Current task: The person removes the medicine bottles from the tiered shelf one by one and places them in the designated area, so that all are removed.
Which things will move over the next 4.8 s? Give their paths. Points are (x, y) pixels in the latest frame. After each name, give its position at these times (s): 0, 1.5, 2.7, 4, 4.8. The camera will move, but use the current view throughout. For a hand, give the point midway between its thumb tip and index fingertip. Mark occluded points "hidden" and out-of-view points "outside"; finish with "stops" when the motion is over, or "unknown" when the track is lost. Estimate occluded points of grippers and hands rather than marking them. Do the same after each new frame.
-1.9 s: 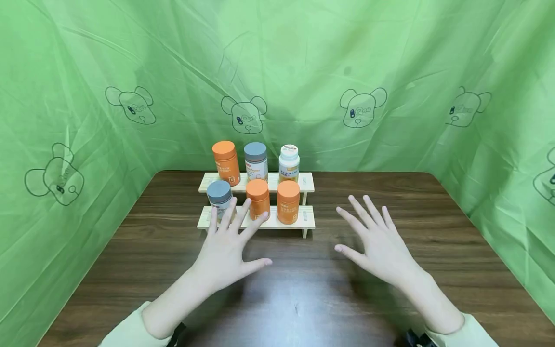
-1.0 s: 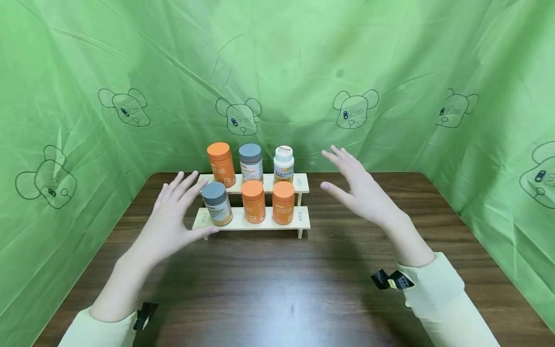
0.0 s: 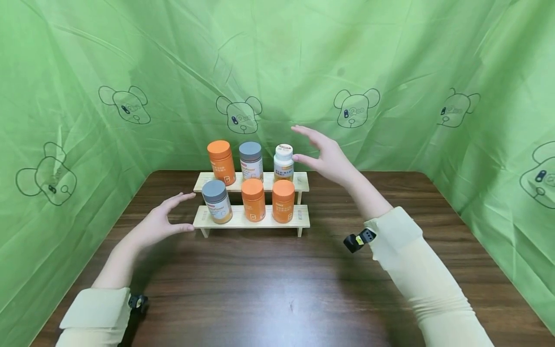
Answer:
small white medicine bottle: (284, 163) (285, 163) (322, 161) (331, 179) (329, 178)
right hand: (291, 141) (285, 149) (327, 146) (336, 166) (338, 162)

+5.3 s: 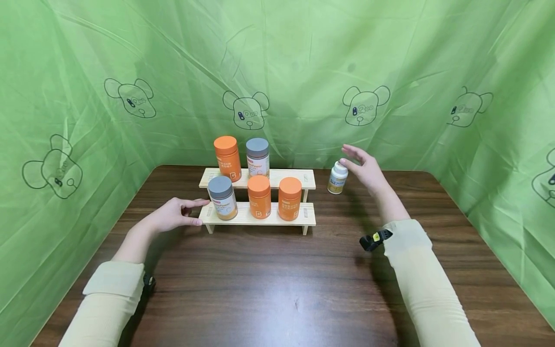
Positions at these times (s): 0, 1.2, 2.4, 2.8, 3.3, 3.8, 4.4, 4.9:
gray-lidded medicine bottle: (258, 158) (258, 158) (258, 159) (258, 159) (260, 158) (275, 149) (298, 140) (320, 136)
right hand: (343, 153) (302, 129) (254, 144) (251, 145) (253, 143) (270, 130) (295, 121) (320, 117)

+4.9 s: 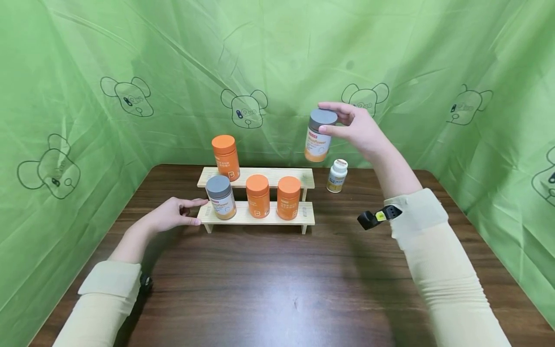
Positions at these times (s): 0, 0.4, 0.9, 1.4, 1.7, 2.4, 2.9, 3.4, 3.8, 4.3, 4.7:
gray-lidded medicine bottle: (319, 135) (342, 136) (367, 143) (373, 155) (370, 162) (361, 171) (357, 176) stops
right hand: (319, 115) (343, 117) (372, 125) (379, 140) (375, 147) (366, 158) (362, 163) (362, 163) (365, 160) (369, 153) (365, 146)

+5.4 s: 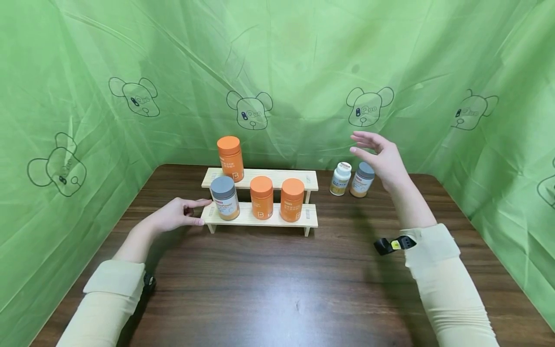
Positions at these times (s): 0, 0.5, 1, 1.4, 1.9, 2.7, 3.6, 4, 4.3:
orange medicine bottle: (231, 159) (231, 159) (231, 159) (231, 159) (231, 159) (231, 158) (231, 156) (239, 150) (248, 145)
right hand: (353, 139) (328, 131) (289, 132) (261, 136) (240, 141) (228, 142) (225, 140) (234, 133) (245, 128)

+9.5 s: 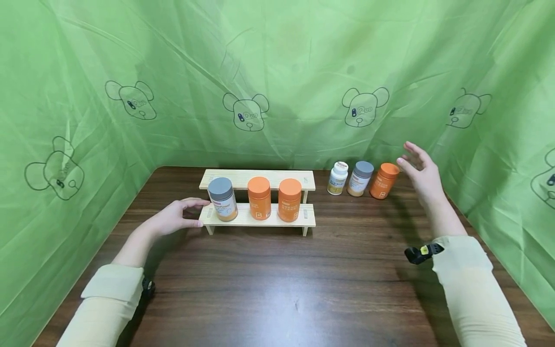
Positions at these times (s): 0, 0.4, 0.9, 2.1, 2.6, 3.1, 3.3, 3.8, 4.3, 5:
orange medicine bottle: (289, 200) (289, 200) (289, 200) (289, 200) (289, 201) (289, 200) (292, 200) (304, 195) (326, 189) (338, 198)
right hand: (404, 151) (389, 142) (364, 146) (295, 188) (288, 190) (288, 189) (290, 190) (305, 182) (328, 176) (341, 187)

